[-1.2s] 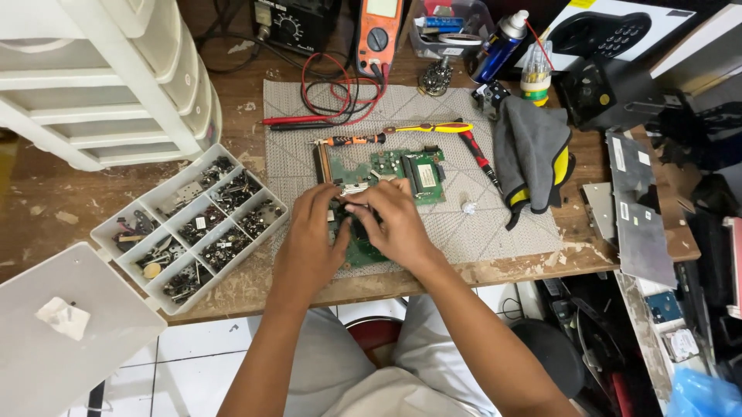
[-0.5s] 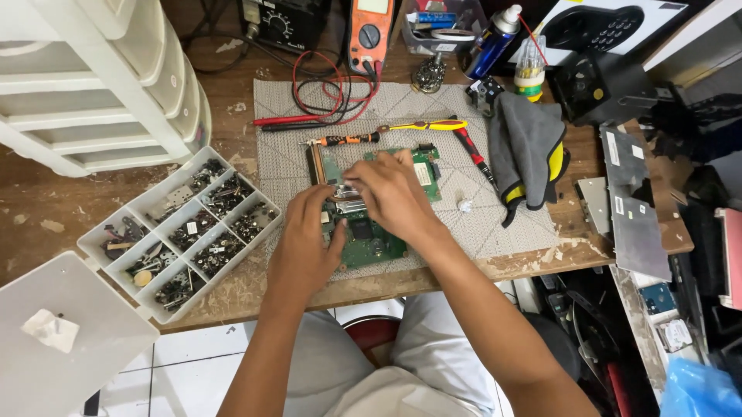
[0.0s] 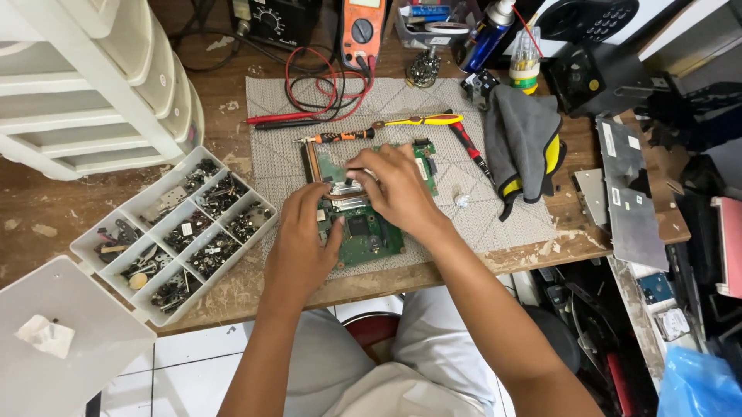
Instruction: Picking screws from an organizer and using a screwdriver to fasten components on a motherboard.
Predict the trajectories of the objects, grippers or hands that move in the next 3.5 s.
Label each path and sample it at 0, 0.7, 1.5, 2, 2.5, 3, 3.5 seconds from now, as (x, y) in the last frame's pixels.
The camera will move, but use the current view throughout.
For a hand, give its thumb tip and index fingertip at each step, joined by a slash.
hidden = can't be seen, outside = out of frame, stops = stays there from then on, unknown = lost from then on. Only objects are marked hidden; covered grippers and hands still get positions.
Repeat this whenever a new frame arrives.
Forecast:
left hand: (339, 222)/(329, 186) (340, 221)/(330, 188) (337, 221)/(330, 188) (339, 220)/(332, 189) (343, 218)/(335, 189) (344, 219)/(339, 202) (342, 223)/(340, 206)
right hand: (350, 172)/(347, 172) (341, 185)/(339, 183) (351, 184)/(344, 188) (370, 183)/(369, 184) (371, 193)/(373, 191) (374, 194)/(370, 191) (365, 196)/(366, 194)

